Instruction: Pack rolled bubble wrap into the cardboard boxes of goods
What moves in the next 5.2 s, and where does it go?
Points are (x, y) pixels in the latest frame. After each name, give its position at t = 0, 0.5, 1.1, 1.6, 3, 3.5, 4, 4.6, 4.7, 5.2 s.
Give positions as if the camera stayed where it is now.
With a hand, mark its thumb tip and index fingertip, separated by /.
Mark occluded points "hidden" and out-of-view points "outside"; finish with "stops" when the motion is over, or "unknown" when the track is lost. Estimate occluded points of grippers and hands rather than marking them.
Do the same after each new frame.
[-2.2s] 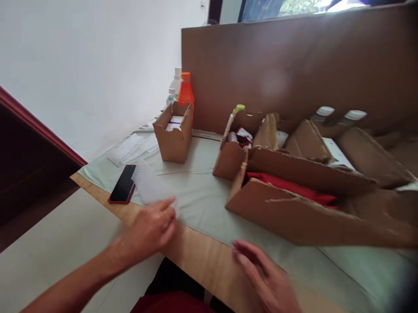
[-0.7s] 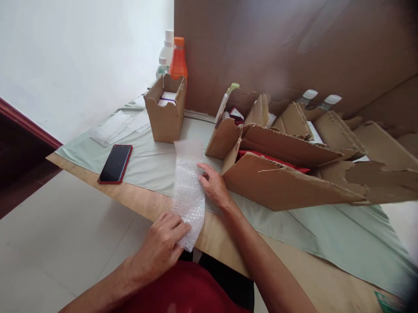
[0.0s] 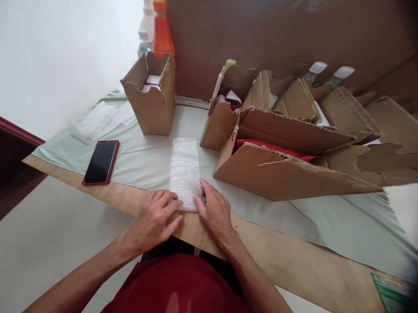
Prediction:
small bubble wrap strip: (185, 174) (187, 185) (190, 190) (190, 196) hidden hidden (165, 168) stops
cardboard box of red snack bags: (287, 161) (287, 161) (287, 161) (287, 161) (287, 161) (287, 161) (287, 161) (249, 183) (203, 160) (164, 138)
left hand: (177, 207)/(183, 201) (172, 208)/(178, 210) (175, 207)/(183, 199) (178, 205)/(184, 196) (247, 165)/(263, 170) (241, 170)/(263, 170) (228, 170)/(215, 136) (204, 201)/(184, 165) (173, 184)/(149, 157) (173, 199)/(145, 175)
right hand: (200, 195)/(199, 180) (199, 209)/(189, 204) (201, 210)/(194, 203) (200, 208)/(194, 199) unknown

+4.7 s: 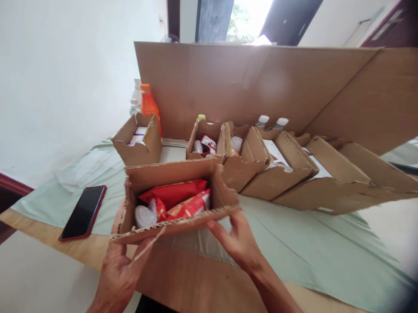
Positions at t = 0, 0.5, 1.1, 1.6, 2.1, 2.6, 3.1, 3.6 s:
cardboard box of red snack bags: (176, 204) (143, 184) (171, 152) (168, 148) stops
cardboard box of white and purple packs: (138, 141) (138, 141) (138, 141) (140, 142) (137, 144) (135, 145) (136, 155) (148, 206)
left hand: (149, 232)/(128, 205) (152, 248)/(123, 223) (187, 190)/(170, 170) (136, 158)/(134, 141) (124, 152)/(129, 152) (124, 155)/(130, 150) (126, 165)/(132, 166) (130, 201)/(125, 189)
right hand: (209, 219)/(212, 194) (170, 184)/(172, 165) (183, 194)/(184, 186) (180, 197)/(177, 187) (177, 192)/(174, 186) (181, 217)/(175, 214) (172, 158)/(168, 146) (197, 213)/(193, 198)

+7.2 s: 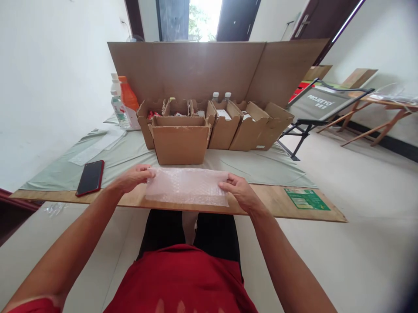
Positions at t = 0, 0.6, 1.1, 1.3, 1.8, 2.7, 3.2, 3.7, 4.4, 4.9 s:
large bubble wrap sheet: (187, 186) (188, 180) (191, 184) (185, 183) (187, 190) (190, 193) (194, 193) (189, 193) (192, 123) (183, 128)
left hand: (158, 176)/(154, 178) (173, 182)/(180, 175) (168, 185)/(176, 176) (162, 179)/(163, 173) (163, 178)/(160, 174) (163, 182)/(167, 172) (165, 186)/(171, 182) (159, 188)/(158, 191) (150, 132)/(156, 129) (159, 131)/(158, 130)
right hand: (216, 183)/(212, 181) (186, 174)/(183, 166) (221, 174)/(220, 175) (206, 174)/(210, 169) (213, 185)/(211, 178) (216, 183)/(215, 173) (229, 196)/(225, 195) (217, 187)/(217, 187) (223, 128)/(219, 125) (209, 130)/(208, 130)

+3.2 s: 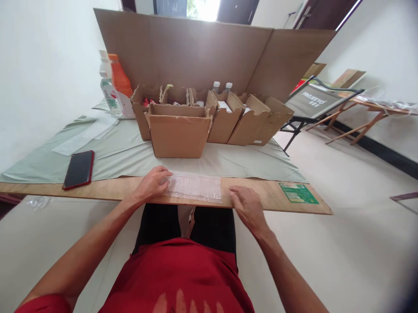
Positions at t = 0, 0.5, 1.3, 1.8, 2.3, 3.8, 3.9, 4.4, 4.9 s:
cardboard box of red snack bags: (144, 110) (144, 110) (144, 110) (144, 110) (144, 110) (144, 110) (144, 110) (144, 110) (155, 113)
cardboard box of white and purple packs: (178, 131) (178, 131) (178, 131) (178, 131) (178, 131) (170, 117) (149, 122) (104, 117) (104, 122)
large bubble wrap sheet: (193, 187) (189, 187) (197, 114) (183, 120) (190, 116) (100, 117) stops
left hand: (163, 180)/(169, 175) (156, 182)/(155, 184) (149, 119)/(155, 117) (157, 120)/(156, 119) unknown
right hand: (229, 191)/(224, 189) (216, 181)/(216, 180) (230, 118)/(226, 115) (211, 121)/(209, 121) (203, 111)/(208, 116) unknown

